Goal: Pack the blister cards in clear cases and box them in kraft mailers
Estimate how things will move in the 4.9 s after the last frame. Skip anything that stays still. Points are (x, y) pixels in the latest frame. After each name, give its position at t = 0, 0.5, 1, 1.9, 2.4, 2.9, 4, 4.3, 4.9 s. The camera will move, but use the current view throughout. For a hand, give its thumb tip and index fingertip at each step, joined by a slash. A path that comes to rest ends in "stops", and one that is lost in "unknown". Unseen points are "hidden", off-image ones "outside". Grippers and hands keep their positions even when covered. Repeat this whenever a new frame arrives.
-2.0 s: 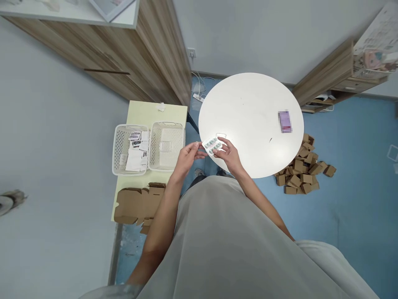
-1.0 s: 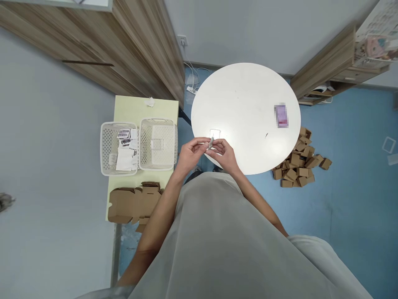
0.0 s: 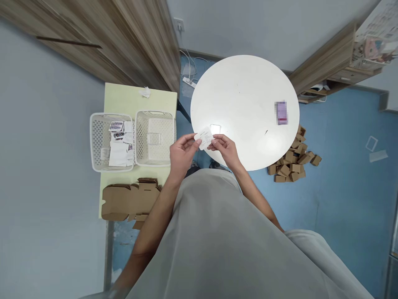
blister card of capsules: (204, 139) (201, 135) (210, 137) (217, 142) (215, 146) (212, 141) (213, 148) (211, 150) (207, 144)
clear plastic hinged case: (215, 130) (215, 130) (215, 130) (215, 130) (215, 130) (213, 135) (213, 143) (211, 148) (207, 144)
left hand: (203, 139)/(199, 135) (207, 142)/(199, 133) (203, 136)/(201, 131) (218, 137)/(219, 142) (212, 137)/(215, 146) (209, 143)/(208, 142) (211, 146)/(207, 140) (206, 144)/(208, 141) (207, 147)/(200, 135)
right hand: (212, 140)/(210, 138) (201, 146)/(204, 138) (218, 135)/(202, 140) (217, 143)/(217, 144) (217, 145)/(217, 147) (214, 140)/(215, 134) (217, 143)/(216, 137) (217, 142)/(215, 143) (209, 147)/(212, 144)

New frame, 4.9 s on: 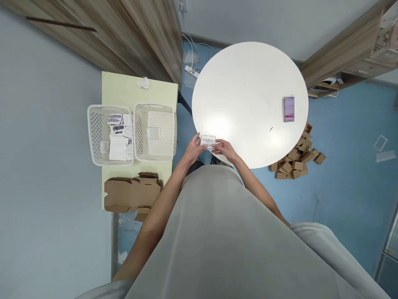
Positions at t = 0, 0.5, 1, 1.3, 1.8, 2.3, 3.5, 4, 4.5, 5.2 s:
blister card of capsules: (208, 141) (213, 140) (215, 136) (211, 126) stops
clear plastic hinged case: (208, 141) (214, 139) (215, 136) (211, 126) stops
white foam wrapping sheet: hidden hidden hidden hidden hidden hidden hidden hidden (143, 229) (110, 297)
left hand: (208, 144)/(201, 132) (212, 141)/(208, 138) (208, 139)/(196, 134) (197, 152)/(185, 151) (193, 172)/(191, 169) (156, 229)/(164, 234) unknown
right hand: (211, 144)/(213, 142) (214, 144)/(217, 141) (215, 137)/(218, 138) (212, 128)/(214, 128) (212, 143)/(213, 142) (162, 225)/(167, 215) (169, 224)/(175, 220) (167, 225)/(174, 221) (151, 242)/(156, 237) (135, 285)/(135, 281)

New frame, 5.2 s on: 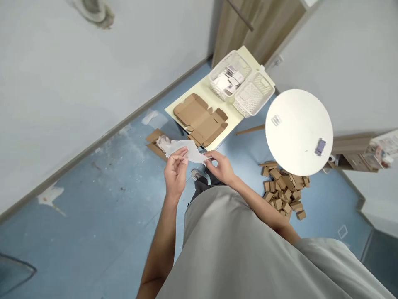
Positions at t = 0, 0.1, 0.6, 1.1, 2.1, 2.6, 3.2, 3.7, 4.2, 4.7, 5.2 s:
blister card of capsules: (276, 120) (276, 120) (276, 120) (276, 120) (276, 120) (276, 120) (276, 120) (276, 119) (278, 121) (279, 138) (279, 133)
clear plastic hinged case: (276, 120) (276, 120) (276, 120) (276, 120) (276, 120) (276, 120) (276, 120) (277, 119) (279, 121) (280, 137) (279, 133)
white foam wrapping sheet: (187, 151) (208, 155) (266, 164) (315, 144) (319, 121) (300, 120) (293, 124) (295, 127) (291, 130) (294, 127) (299, 121)
left hand: (188, 160)/(186, 161) (204, 161)/(197, 152) (268, 157)/(257, 163) (323, 137)/(310, 139) (306, 124)/(294, 128) (283, 132)/(279, 133) (278, 134)/(277, 136) (277, 127)/(274, 126) (276, 125)/(278, 118) (275, 140)/(279, 135) (278, 134)/(279, 132)
right hand: (206, 160)/(202, 160) (221, 158)/(217, 159) (291, 146)/(279, 142) (325, 152)/(312, 151) (336, 120)/(323, 126) (312, 115)/(308, 121) (293, 131)/(295, 135) (292, 140)/(296, 143) (285, 149)/(285, 151) (287, 148)/(286, 150) (281, 135)/(278, 136)

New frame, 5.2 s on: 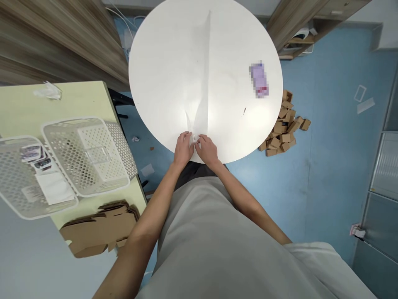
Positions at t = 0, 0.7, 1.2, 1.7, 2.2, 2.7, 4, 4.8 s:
white foam wrapping sheet: (200, 91) (195, 96) (200, 98) (199, 98) (199, 98) (194, 91) (196, 97) (202, 100)
left hand: (193, 142)/(194, 134) (191, 141)/(191, 140) (193, 135)/(193, 141) (191, 140)/(191, 141) (193, 141)/(201, 134) (198, 140)/(196, 134) (193, 144)/(198, 131) (192, 133)/(192, 134)
right hand: (196, 142)/(196, 143) (200, 140)/(205, 139) (200, 138)/(201, 140) (201, 156)/(195, 140) (209, 149)/(197, 140) (204, 142)/(198, 136) (200, 144)/(197, 132) (203, 127)/(205, 125)

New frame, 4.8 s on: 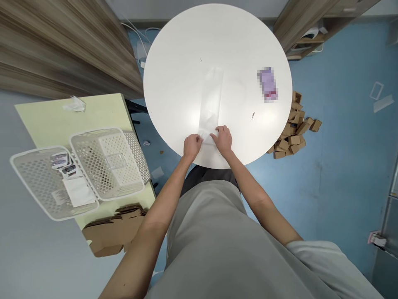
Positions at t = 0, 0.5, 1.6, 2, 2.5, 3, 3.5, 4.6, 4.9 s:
white foam wrapping sheet: (211, 106) (212, 112) (208, 109) (208, 126) (210, 120) (211, 121) (211, 123) (214, 115) (209, 110)
left hand: (201, 139)/(201, 139) (203, 147)/(210, 133) (206, 139)/(211, 131) (207, 150)/(208, 140) (202, 134)/(201, 131) (206, 140)/(211, 130) (208, 132)/(204, 137) (208, 125)/(207, 121) (207, 116)/(203, 114)
right hand: (212, 132)/(213, 130) (211, 147)/(208, 136) (212, 134)/(209, 127) (211, 150)/(210, 140) (215, 129)/(219, 131) (214, 140)/(211, 129) (213, 133)/(217, 135) (217, 118)/(217, 123) unknown

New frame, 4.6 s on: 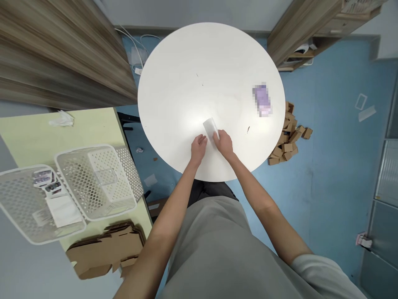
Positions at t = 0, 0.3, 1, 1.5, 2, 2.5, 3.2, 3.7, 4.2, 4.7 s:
white foam wrapping sheet: (211, 130) (206, 124) (170, 115) stops
flat kraft mailer blank: (104, 253) (104, 253) (104, 253) (104, 253) (103, 265) (103, 267) (82, 298) outside (231, 131) (224, 140)
left hand: (205, 139)/(204, 134) (204, 130)/(200, 127) (167, 123)/(163, 117) (160, 209)/(162, 204) (146, 243)/(139, 239) (140, 249)/(144, 239) (114, 293)/(119, 283) outside (212, 161)/(218, 157) (208, 163)/(209, 160)

